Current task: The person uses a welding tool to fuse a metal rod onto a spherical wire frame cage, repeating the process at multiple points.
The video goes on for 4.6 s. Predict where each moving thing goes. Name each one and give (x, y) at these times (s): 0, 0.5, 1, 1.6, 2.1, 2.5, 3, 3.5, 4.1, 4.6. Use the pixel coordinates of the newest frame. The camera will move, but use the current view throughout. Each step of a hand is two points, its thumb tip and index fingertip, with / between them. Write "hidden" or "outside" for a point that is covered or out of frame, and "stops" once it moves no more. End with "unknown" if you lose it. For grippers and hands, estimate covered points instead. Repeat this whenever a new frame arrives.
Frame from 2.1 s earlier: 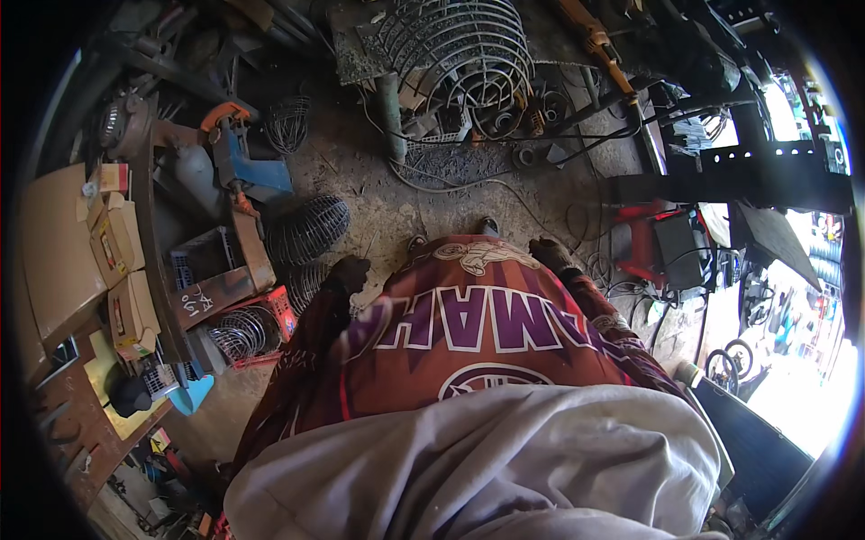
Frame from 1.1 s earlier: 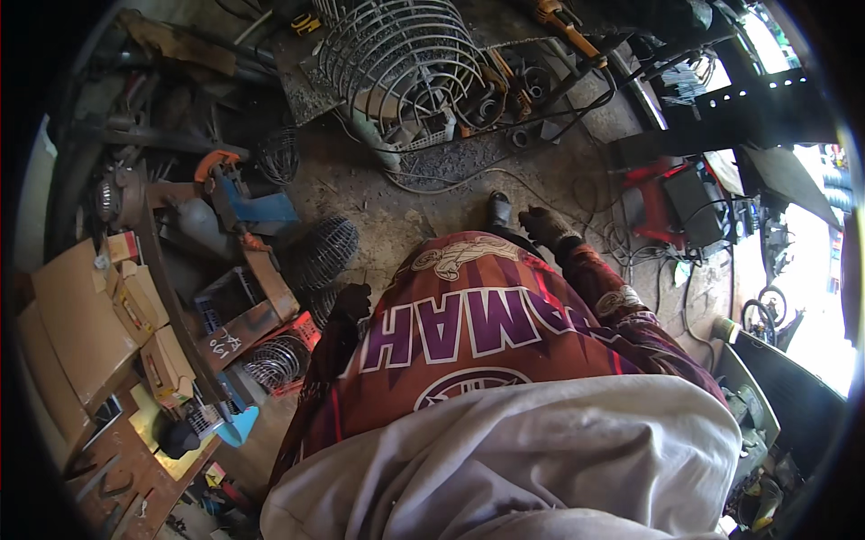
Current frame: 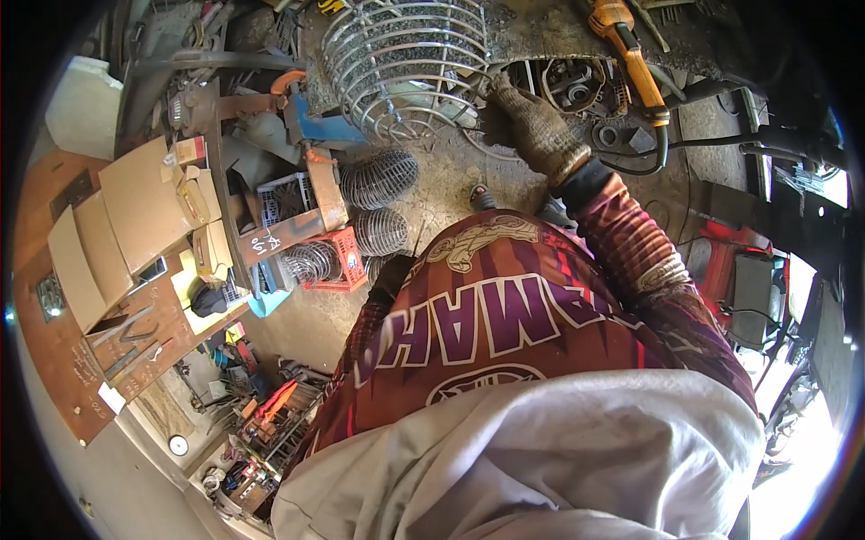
thin metal rod: (419, 236) (420, 213) (413, 231) (401, 221) (423, 221) (418, 224) (418, 220) (428, 192) (440, 188) (437, 162)
left hand: (414, 268)/(417, 261) (417, 240)/(416, 239) (415, 250)/(415, 255) (401, 236)/(399, 240) (418, 247)/(417, 247) (415, 253)/(414, 252) (413, 250)/(415, 247) (404, 239)/(412, 228) (408, 235)/(412, 234) (403, 223)/(410, 208)
right hand: (497, 81)/(483, 101) (473, 139)/(485, 91) (483, 134)/(509, 87) (480, 130)/(517, 85) (493, 106)/(478, 100) (476, 109)/(456, 98) (480, 106)/(466, 91) (471, 124)/(468, 83) (469, 122)/(472, 91) (468, 121)/(468, 91)

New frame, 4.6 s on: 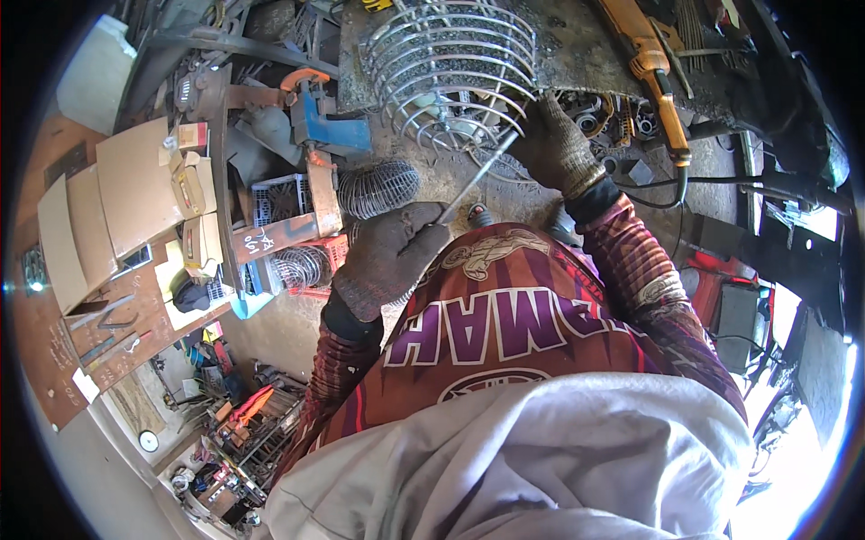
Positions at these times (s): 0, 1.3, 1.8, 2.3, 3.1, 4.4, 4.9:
thin metal rod: (478, 175) (461, 142) (464, 103) (473, 93) (474, 88) hidden (479, 90)
left hand: (438, 232)/(444, 218) (424, 206)/(430, 182) (438, 153)/(441, 123) (458, 142)/(451, 113) (467, 139)/(458, 113) (495, 150)/(478, 114) (475, 146)/(460, 114)
right hand: (501, 139)/(502, 110) (508, 138)/(517, 116) (523, 101)/(497, 110) (536, 94)/(497, 108) (535, 98)/(495, 105) (567, 99)/(530, 110) (631, 172)/(618, 167)

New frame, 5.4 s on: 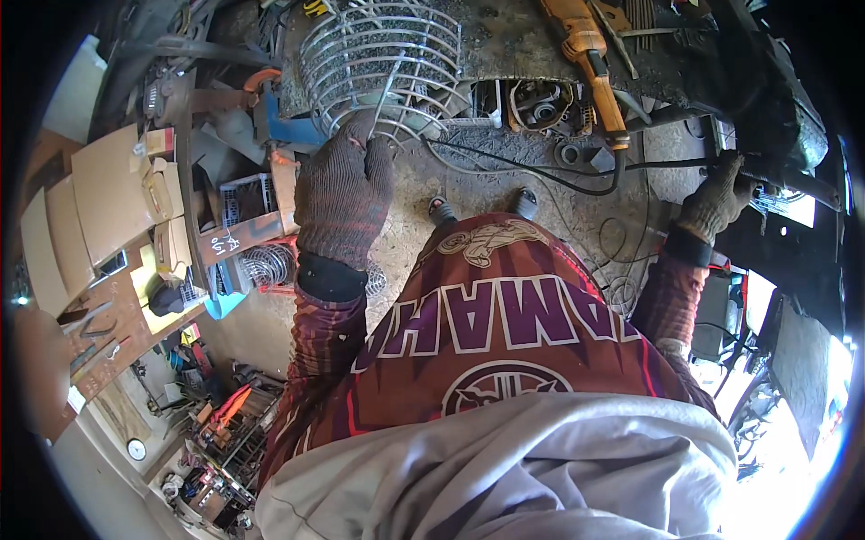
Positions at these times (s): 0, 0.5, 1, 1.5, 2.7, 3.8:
welding torch with cable: (750, 115) (769, 128) (734, 167) (664, 142) (538, 119) (509, 137)
left hand: (380, 138)/(370, 111) (383, 138)/(374, 121) (399, 141)/(386, 118) (382, 136)/(372, 119) (390, 140)/(375, 114) (379, 146)/(367, 124)
right hand: (737, 153)/(738, 163) (783, 163)/(779, 164) (689, 214)/(684, 164) (610, 190)/(618, 164) (538, 177)/(536, 131) (521, 178)/(511, 146)

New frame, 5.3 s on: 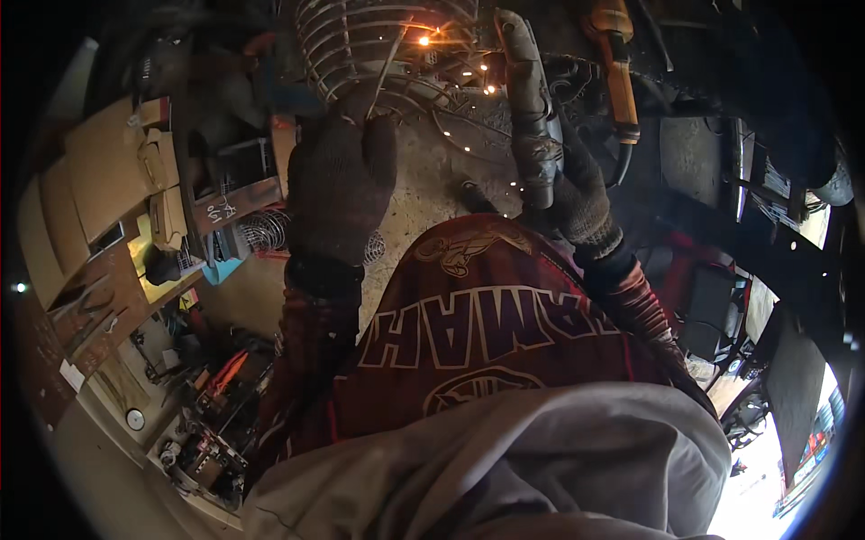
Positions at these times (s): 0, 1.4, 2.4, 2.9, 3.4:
welding torch with cable: (532, 119) (528, 128) (514, 124) (513, 125) (519, 120)
right hand: (536, 169)/(544, 114) (540, 162)/(529, 136) (519, 173)/(522, 121) (516, 167)/(513, 134) (526, 167)/(524, 123)

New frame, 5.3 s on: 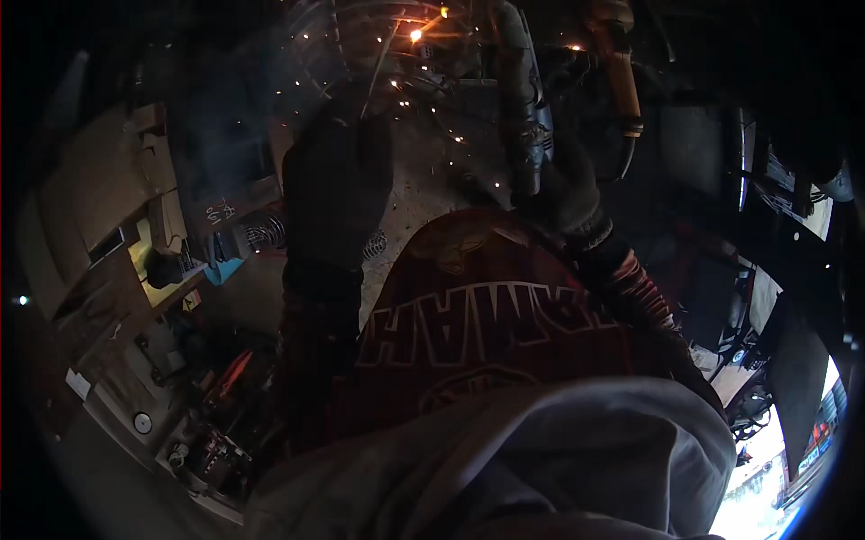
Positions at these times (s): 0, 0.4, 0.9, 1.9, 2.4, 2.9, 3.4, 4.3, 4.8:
thin metal rod: (381, 65) (379, 62) (373, 71) (358, 92) (350, 135) (350, 135) (350, 135) (350, 135) (358, 119)
welding torch with cable: (523, 111) (502, 114) (502, 122) (520, 90) (237, 179) (271, 259) (272, 244) (278, 250) (339, 147)
left hand: (378, 115)/(373, 81) (378, 119)/(364, 89) (378, 118)/(360, 94) (346, 140)/(352, 104) (417, 226)/(410, 192) (399, 247)/(369, 207) (402, 250)/(375, 204) (415, 252)/(391, 206) (487, 226)/(469, 187)
right hand: (531, 154)/(526, 109) (509, 169)/(517, 107) (480, 178)/(492, 141) (541, 161)/(550, 93) (350, 255)/(348, 128) (495, 56)/(465, 55) (471, 46)/(437, 39) (495, 113)/(467, 123) (457, 243)/(467, 142)

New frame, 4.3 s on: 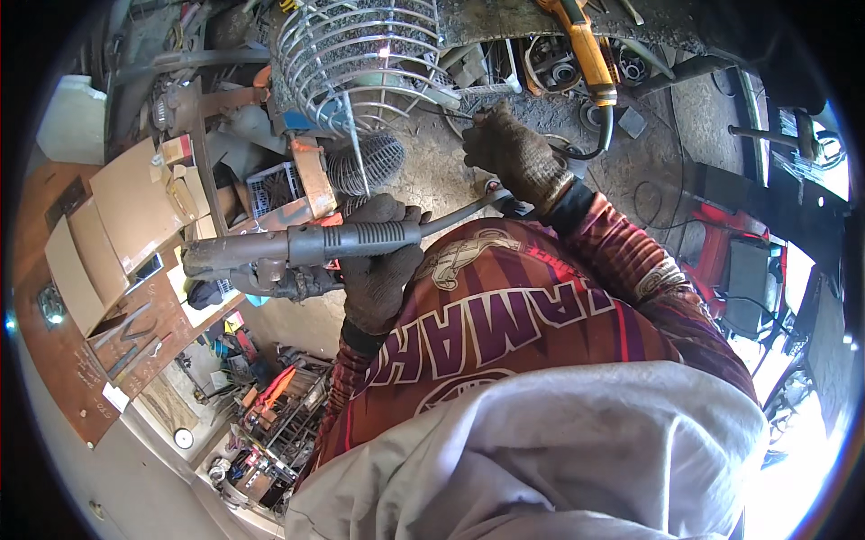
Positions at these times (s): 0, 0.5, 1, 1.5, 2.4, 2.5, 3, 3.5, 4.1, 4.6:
thin metal rod: (355, 144) (358, 131) (361, 117) (364, 104) (373, 83) (374, 83) (379, 84) (376, 82) (371, 88) (371, 89)
welding torch with cable: (291, 251) (324, 155) (495, 44) (561, 67) (466, 74) (463, 74) (487, 78) (472, 71) (507, 100) (506, 103)
left hand: (416, 247)/(389, 206) (479, 216)/(459, 182) (456, 189)/(445, 162) (366, 180)/(359, 145) (369, 147)/(363, 121) (368, 148)/(365, 123) (373, 149)/(369, 123) (371, 148)/(367, 123) (368, 148)/(363, 126) (367, 148)/(360, 126)
right hand: (486, 111)/(465, 126) (438, 229)/(439, 137) (518, 116)/(508, 67) (550, 133)/(539, 94) (453, 105)/(445, 78) (449, 105)/(443, 76) (465, 101)/(459, 75) (457, 102)/(454, 69) (499, 151)/(498, 123) (488, 142)/(491, 103)

